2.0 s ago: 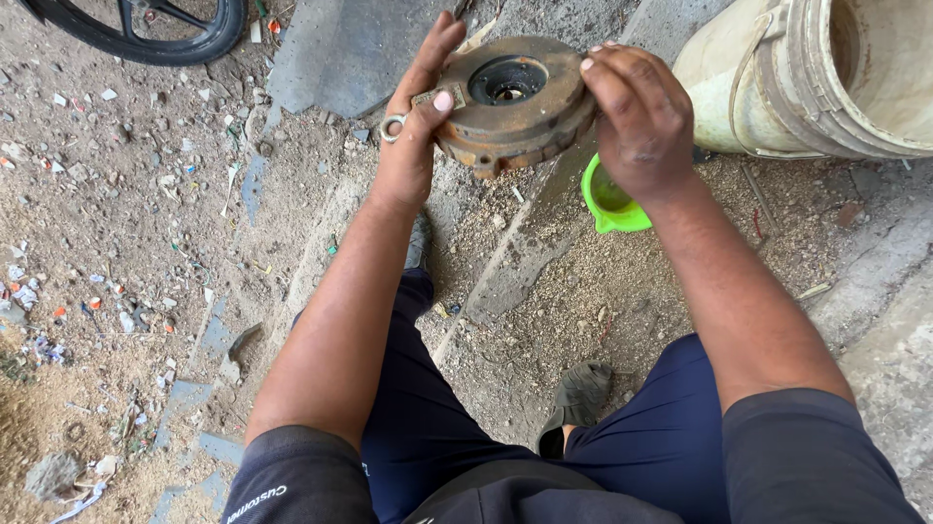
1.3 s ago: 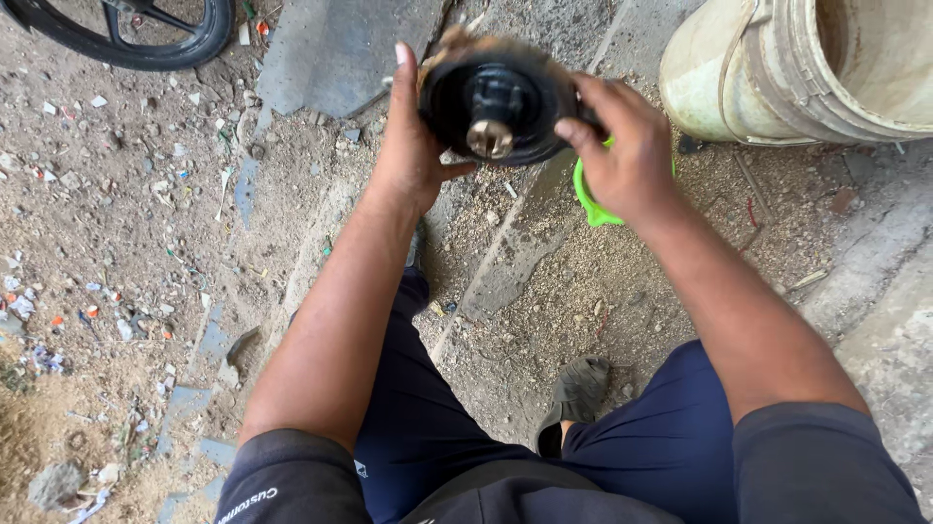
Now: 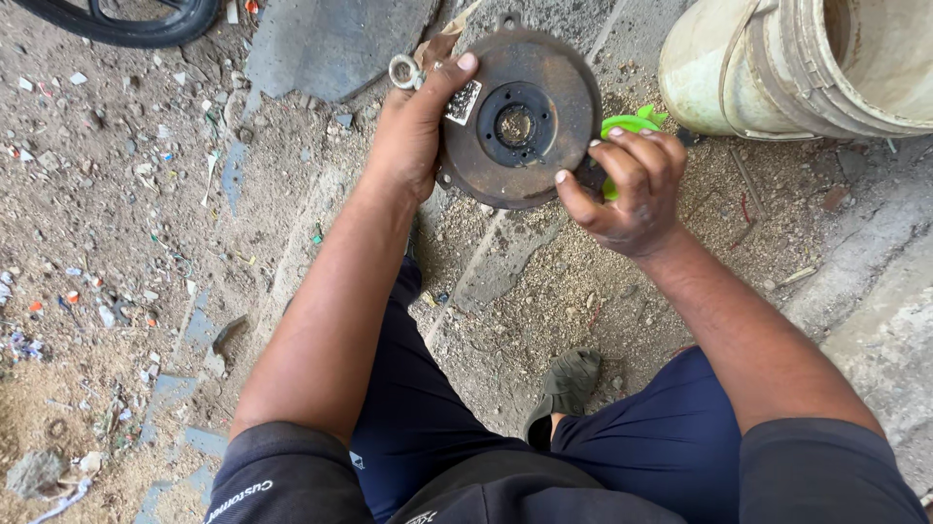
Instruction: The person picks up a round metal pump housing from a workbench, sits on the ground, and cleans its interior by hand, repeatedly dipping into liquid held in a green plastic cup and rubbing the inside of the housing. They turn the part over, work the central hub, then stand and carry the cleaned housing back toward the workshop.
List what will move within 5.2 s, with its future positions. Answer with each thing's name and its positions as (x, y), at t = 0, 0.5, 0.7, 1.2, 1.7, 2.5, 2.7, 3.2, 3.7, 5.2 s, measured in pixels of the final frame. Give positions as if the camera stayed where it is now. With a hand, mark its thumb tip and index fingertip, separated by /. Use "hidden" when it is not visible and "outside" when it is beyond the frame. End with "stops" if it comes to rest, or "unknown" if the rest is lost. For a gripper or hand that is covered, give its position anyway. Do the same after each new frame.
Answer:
round metal pump housing: (518, 119) (504, 111) (482, 107) (493, 124) (511, 120) (513, 120) (525, 114) (532, 107) (523, 119) (502, 111)
left hand: (465, 64)/(472, 49) (442, 57)/(460, 63) (426, 57)/(438, 65) (434, 66)/(436, 94) (448, 68)/(477, 82) (437, 65)/(483, 77) (445, 60)/(489, 70) (450, 58)/(493, 64) (447, 74)/(484, 84) (421, 80)/(465, 91)
right hand: (558, 180)/(562, 178) (567, 159)/(600, 124) (590, 155)/(605, 142) (586, 151)/(581, 157) (500, 216)/(506, 116) (518, 237)/(507, 145) (546, 225)/(553, 129) (530, 247)/(544, 164) (519, 237)/(538, 163) (493, 259)/(517, 204)

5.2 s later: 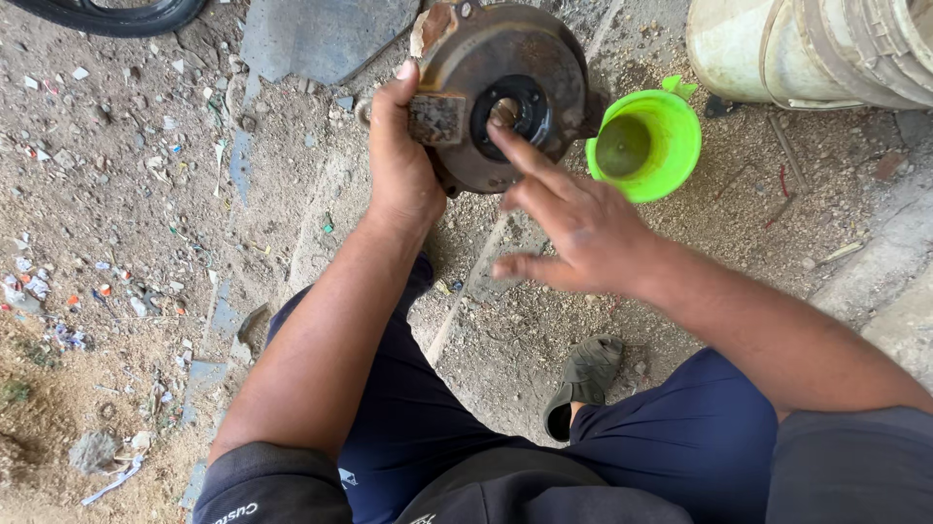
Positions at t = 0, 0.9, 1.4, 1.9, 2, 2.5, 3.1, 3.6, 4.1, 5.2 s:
round metal pump housing: (503, 99) (509, 124) (532, 140) (518, 148) (508, 141) (524, 146) (535, 138) (528, 124) stops
left hand: (408, 73)/(461, 77) (416, 93)/(461, 96) (427, 113)/(481, 100) (447, 125)/(473, 117) (448, 108)/(465, 112) (481, 99)/(495, 107) (492, 101)/(507, 109) (482, 95)/(501, 98) (478, 93)/(500, 101) (463, 105)/(485, 108)
right hand: (499, 267)/(525, 203) (563, 214)/(589, 179) (618, 153)/(618, 135) (603, 156)/(616, 146) (607, 155)/(615, 142) (618, 158)/(621, 149) (578, 157)/(556, 145) (547, 172)/(539, 159) (525, 182)/(526, 159) (506, 170)/(524, 170)

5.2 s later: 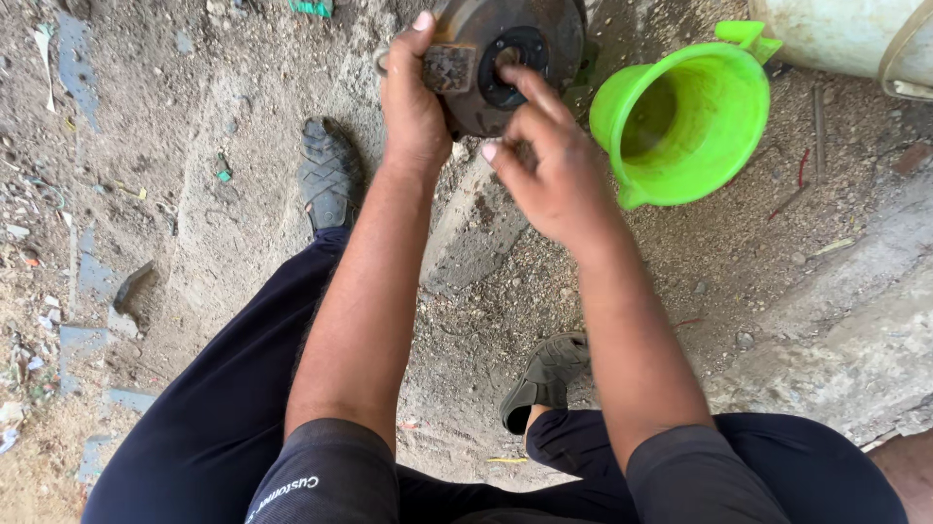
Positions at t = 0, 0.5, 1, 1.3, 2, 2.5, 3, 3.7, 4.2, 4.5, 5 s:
round metal pump housing: (510, 61) (509, 60) (522, 71) (519, 70) (489, 72) (508, 86) (507, 76) (516, 77) (517, 85) (515, 79) (507, 78)
left hand: (420, 29)/(450, 33) (414, 27)/(454, 29) (421, 41)/(458, 44) (416, 43)/(461, 44) (389, 47)/(432, 45) (421, 58)/(461, 57) (422, 49)/(462, 54) (441, 46)/(467, 53) (443, 48)/(476, 55) (428, 43)/(468, 45) (426, 44)/(464, 46)
right hand: (485, 145)/(511, 145) (646, 129)/(655, 119) (574, 132)/(567, 111) (482, 175)/(510, 161) (652, 130)/(658, 126) (623, 119)/(611, 116) (524, 151)/(512, 98) (647, 111)/(643, 110) (588, 102)/(596, 41) (680, 121)/(679, 109) (646, 104)/(631, 101)

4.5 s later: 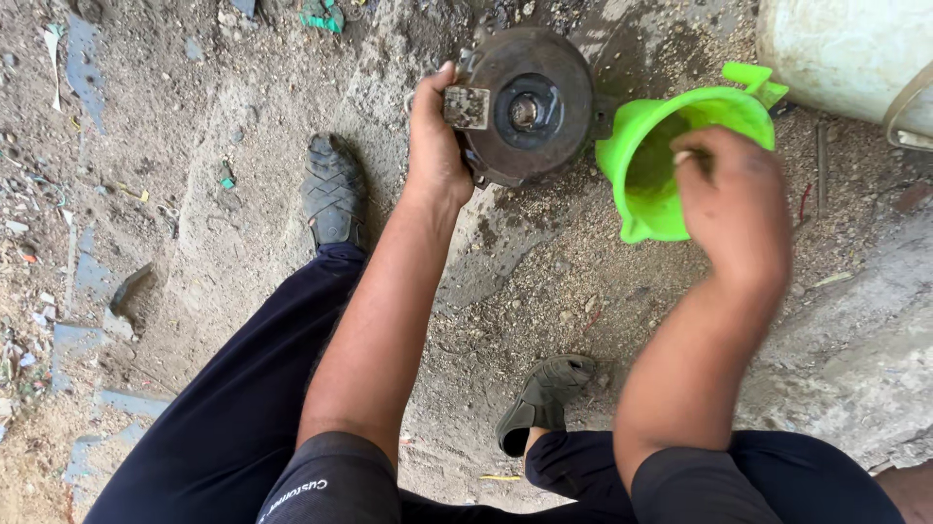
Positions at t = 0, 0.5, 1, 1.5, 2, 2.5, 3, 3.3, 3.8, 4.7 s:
round metal pump housing: (526, 106) (518, 104) (520, 106) (511, 88) (536, 84) (488, 87) (557, 68) (558, 75) (516, 84) (530, 78)
left hand: (443, 69)/(481, 71) (440, 69)/(477, 71) (456, 75)/(487, 76) (414, 67)/(455, 62) (455, 54)/(490, 53) (421, 26)/(468, 42) (436, 18)/(450, 21) (506, 47)/(523, 45) (457, 52)/(470, 49) (504, 66)/(504, 41)
right hand: (688, 155)/(687, 143) (655, 140)/(641, 135) (549, 104)/(544, 56) (627, 143)/(639, 127) (531, 176)/(510, 142) (521, 119)/(521, 72) (593, 112)/(599, 68) (629, 113)/(634, 90) (647, 139)/(644, 142) (648, 146)/(649, 142)

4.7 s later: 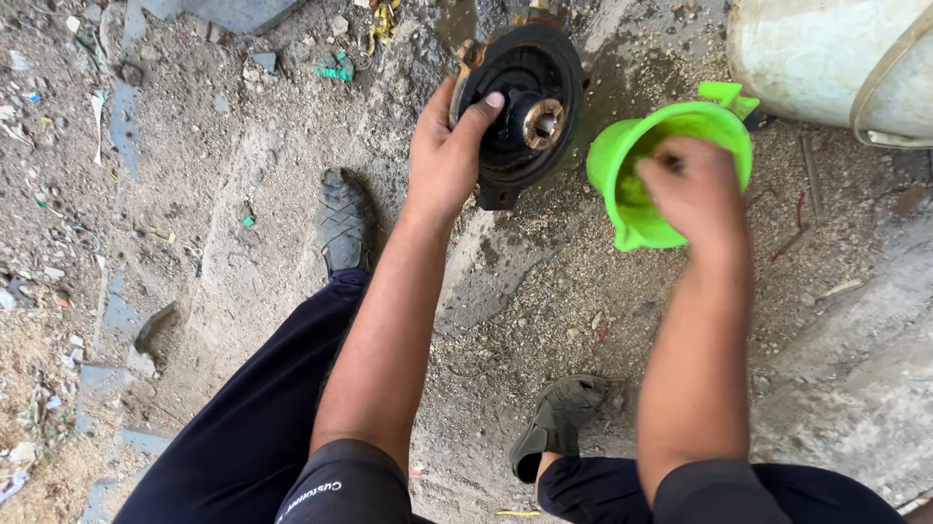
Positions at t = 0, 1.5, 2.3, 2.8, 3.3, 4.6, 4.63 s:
round metal pump housing: (518, 108) (527, 73) (536, 91) (541, 105) (563, 53) (482, 197) (483, 194)
left hand: (492, 98)/(493, 77) (536, 95)/(487, 63) (509, 67)/(497, 64) (476, 52)/(504, 63) (569, 6)/(531, 23) (431, 199)/(443, 182) (430, 196)/(442, 180)
right hand: (637, 165)/(638, 162) (583, 65)/(558, 74) (629, 159)/(636, 157) (533, 159)/(518, 123) (582, 34)/(600, 36) (617, 207)/(625, 191) (612, 201)/(621, 186)

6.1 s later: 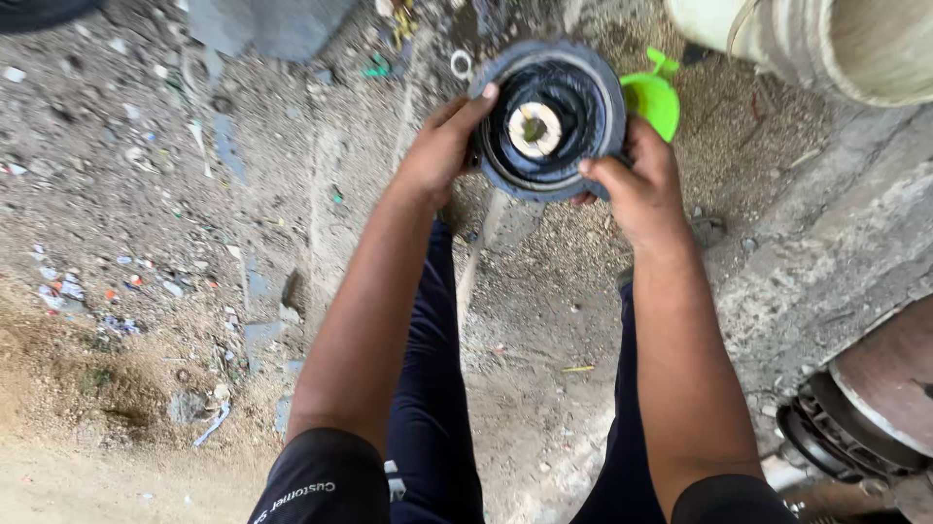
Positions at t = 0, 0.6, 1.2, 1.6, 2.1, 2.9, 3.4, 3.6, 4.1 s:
round metal pump housing: (547, 121) (489, 72) (499, 103) (495, 106) (486, 110) (494, 133) (440, 253) (468, 442) outside
left hand: (486, 96)/(479, 101) (421, 29)/(444, 20) (398, 66)/(430, 61) (417, 122)/(408, 70) (407, 125)/(401, 72) (389, 102)/(415, 96) (339, 204)/(395, 163) (335, 412)/(408, 287) unknown
right hand: (596, 165)/(593, 127) (548, 121)/(557, 80) (554, 125)/(531, 111) (566, 142)/(576, 98) (590, 118)/(565, 95) (574, 153)/(574, 132) (548, 299)/(552, 291) (597, 473)/(597, 508) outside

